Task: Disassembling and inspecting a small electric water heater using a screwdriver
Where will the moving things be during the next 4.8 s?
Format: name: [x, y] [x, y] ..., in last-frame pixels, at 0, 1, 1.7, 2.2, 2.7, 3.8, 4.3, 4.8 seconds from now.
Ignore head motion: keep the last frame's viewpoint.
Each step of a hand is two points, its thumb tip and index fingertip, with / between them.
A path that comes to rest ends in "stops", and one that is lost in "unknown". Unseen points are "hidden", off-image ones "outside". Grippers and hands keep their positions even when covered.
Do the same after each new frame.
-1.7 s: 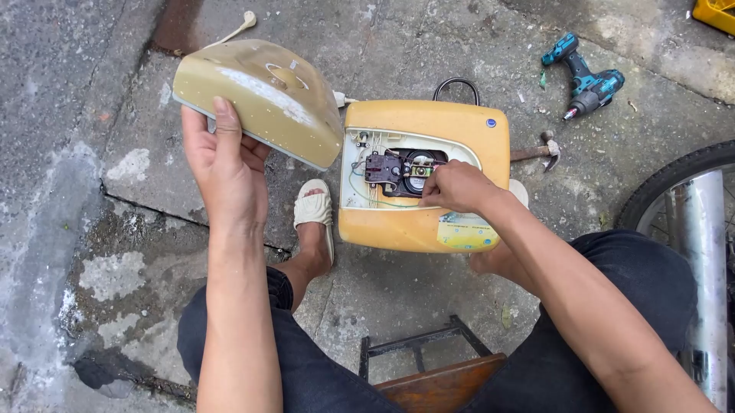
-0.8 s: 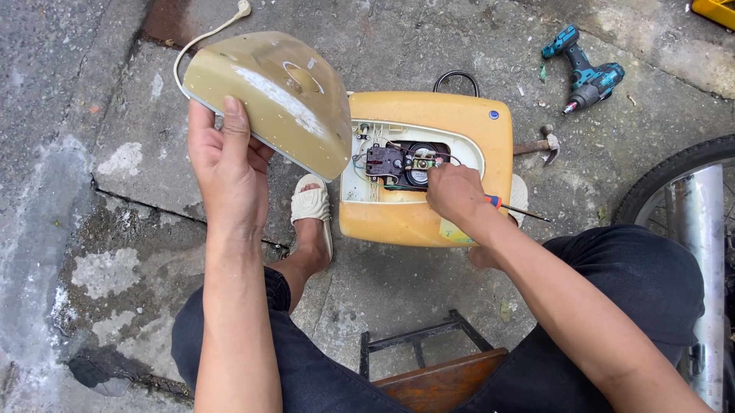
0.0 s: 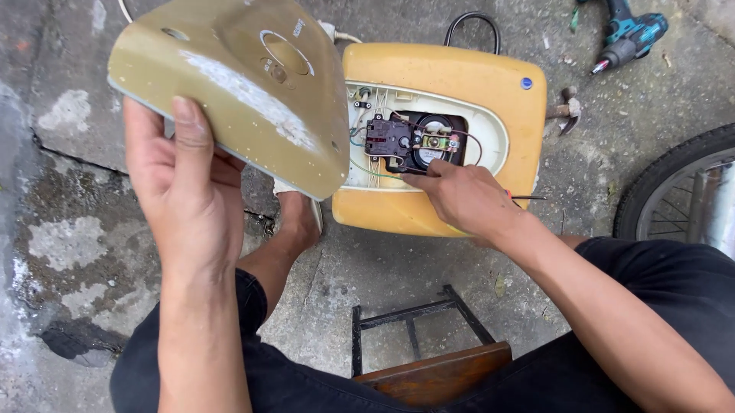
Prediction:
tan plastic heater cover with dial: [239, 83] [242, 75] [252, 79] [246, 80] [253, 84] [263, 83] [270, 81] [384, 87]
blue and orange screwdriver: [509, 196] [476, 196] [481, 188] [479, 181] [479, 183] hidden hidden [560, 206]
left hand: [185, 103]/[176, 57] [197, 89]/[168, 55] [205, 79]/[189, 44] [197, 80]/[192, 47] [193, 80]/[193, 45] [204, 78]/[204, 41] [212, 72]/[207, 33] [249, 77]/[272, 47]
right hand: [432, 187]/[407, 176] [422, 205]/[388, 175] [420, 174]/[409, 180] [421, 181]/[405, 181] [424, 175]/[430, 192] [414, 183]/[402, 178] [415, 181]/[380, 146] [533, 91]/[508, 97]

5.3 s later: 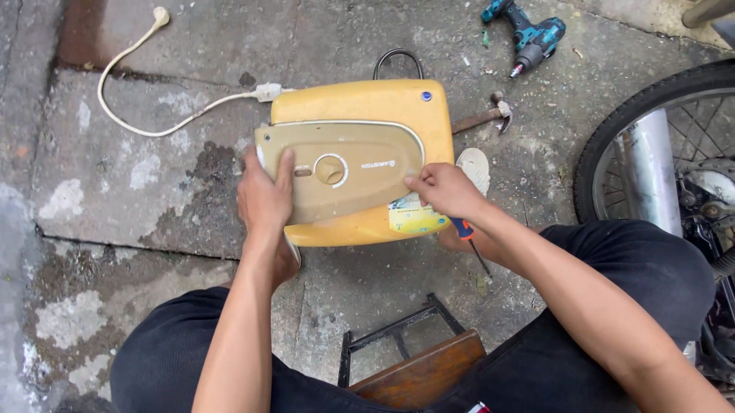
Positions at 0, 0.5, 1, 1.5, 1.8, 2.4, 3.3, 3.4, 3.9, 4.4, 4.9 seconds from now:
tan plastic heater cover with dial: [338, 171] [348, 164] [348, 166] [348, 162] [348, 162] [289, 69] [315, 103] [313, 106] [302, 113] [315, 82] [340, 86]
blue and orange screwdriver: [464, 231] [475, 219] [522, 191] [506, 181] [495, 174] [471, 158] hidden hidden hidden [395, 87] [430, 82]
left hand: [292, 151]/[257, 147] [295, 148]/[268, 146] [326, 157]/[269, 146] [323, 155]/[275, 154] [321, 156]/[277, 157] [201, 69]/[194, 91] [264, 77]/[233, 94] [267, 81]/[233, 97] [263, 101]/[231, 91] [267, 83]/[282, 62] [294, 118]/[313, 86]
right hand: [410, 182]/[419, 190] [427, 167]/[428, 177] [474, 127]/[472, 120] [402, 165]/[409, 127] [401, 169]/[408, 130] [386, 93]/[385, 79] [334, 111]/[349, 103] [332, 114]/[347, 110] [331, 113]/[351, 113] [343, 82]/[357, 58] [361, 101]/[372, 52]

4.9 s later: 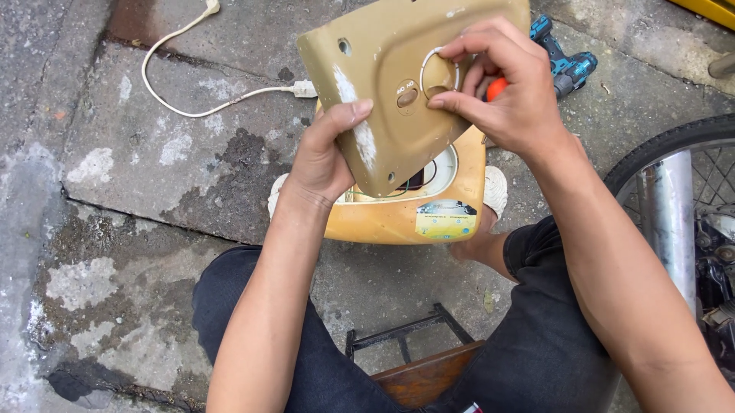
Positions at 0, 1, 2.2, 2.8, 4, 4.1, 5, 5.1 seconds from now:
tan plastic heater cover with dial: [411, 83] [423, 49] [403, 85] [398, 94] [349, 105] [355, 132] [386, 169] [385, 169]
blue and orange screwdriver: [496, 89] [463, 184] hidden hidden [520, 143] [532, 160] [519, 162] [529, 162]
left hand: [367, 106]/[384, 80] [460, 159]/[448, 89] [403, 115]/[395, 101] [401, 124]/[392, 108] [310, 138]/[270, 86] [298, 146]/[277, 104] [336, 135]/[316, 126] [345, 141]/[311, 132]
right hand: [426, 99]/[446, 56] [534, 31]/[421, 64] [411, 109]/[470, 79] [402, 115]/[448, 74] [451, 67]/[480, 27] [450, 89]/[467, 66] [516, 68]/[523, 81] [528, 62]/[536, 74]

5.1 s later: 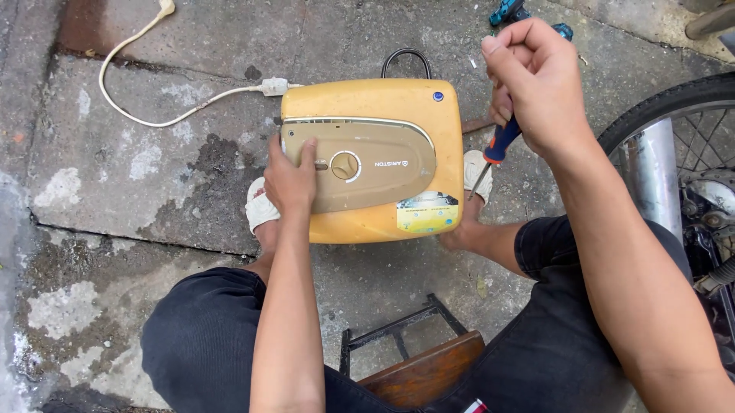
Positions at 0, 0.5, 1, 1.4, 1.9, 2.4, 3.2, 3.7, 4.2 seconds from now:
blue and orange screwdriver: [497, 149] [509, 150] [508, 145] [429, 128] [413, 171] [403, 148] [436, 132] [351, 127] [345, 139]
left hand: [310, 140]/[275, 134] [296, 138]/[279, 144] [299, 138]/[280, 147] [308, 141]/[277, 144] [328, 161]/[275, 132] [329, 159]/[281, 141] [331, 160]/[284, 152] [316, 161]/[285, 150] [316, 160]/[290, 155]
right hand: [486, 42]/[496, 54] [494, 51]/[506, 63] [494, 47]/[508, 60] [437, 86]/[451, 82] [424, 181]/[418, 164] [399, 156]/[401, 144] [430, 140]/[435, 121] [347, 139]/[346, 122] [343, 150]/[338, 130]

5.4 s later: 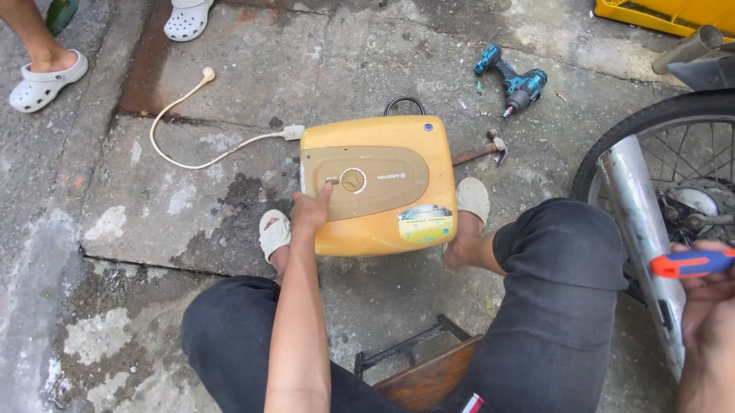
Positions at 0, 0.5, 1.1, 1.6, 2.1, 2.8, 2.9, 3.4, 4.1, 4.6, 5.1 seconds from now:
tan plastic heater cover with dial: [363, 180] [363, 180] [363, 181] [361, 183] [343, 186] [325, 184] [321, 184] [317, 186] [337, 183] [365, 186] [365, 186]
blue and orange screwdriver: [701, 263] [690, 277] [663, 277] [633, 284] [635, 306] [565, 347] [560, 349] [544, 328] [553, 333] outside [401, 120]
left hand: [329, 183]/[301, 196] [328, 183]/[298, 195] [328, 183]/[302, 196] [329, 185]/[303, 198] [323, 188]/[299, 193] [308, 188]/[285, 179] [303, 188]/[284, 183] [304, 193]/[286, 186] [322, 187]/[295, 185] [445, 146]/[431, 91] [374, 132]/[373, 98]
right hand: outside/[709, 250] [712, 270]/[717, 249] [661, 274]/[673, 258] [621, 273]/[631, 267] [618, 287]/[616, 286] [552, 335]/[554, 335] [546, 336]/[549, 336] [540, 328]/[540, 333] [546, 318]/[543, 320] [733, 112]/[724, 115] [373, 109]/[372, 113]

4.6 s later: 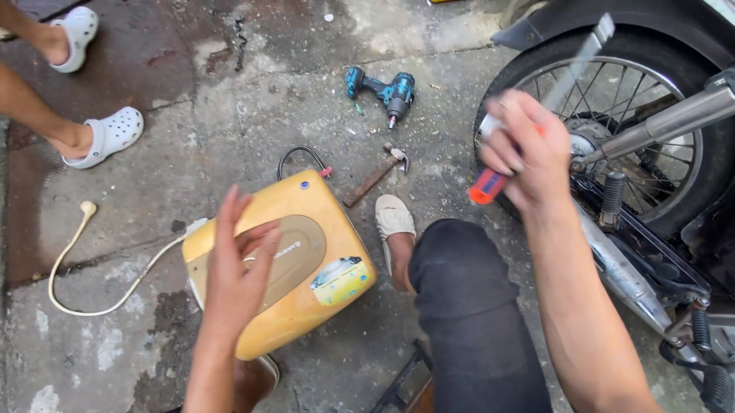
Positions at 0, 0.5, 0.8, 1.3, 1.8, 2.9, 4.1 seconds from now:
blue and orange screwdriver: [531, 128] [214, 232] [198, 236] [217, 246] [267, 242] [265, 255] [212, 286]
small metal screw: hidden [181, 247] [167, 254] [179, 257] [187, 320] [219, 324] [220, 323]
small metal screw: hidden hidden hidden hidden hidden [241, 266] [190, 314]
left hand: [272, 237]/[233, 190] [196, 252]/[181, 218] [172, 262]/[168, 250] [175, 271]/[178, 268] [183, 328]/[191, 320] [217, 332]/[219, 325] [219, 326]/[213, 326]
right hand: [505, 104]/[501, 108] [176, 237]/[179, 239] [163, 244]/[166, 246] [185, 251]/[188, 251] [241, 255]/[241, 252] [251, 277]/[247, 272] [201, 312]/[191, 305]

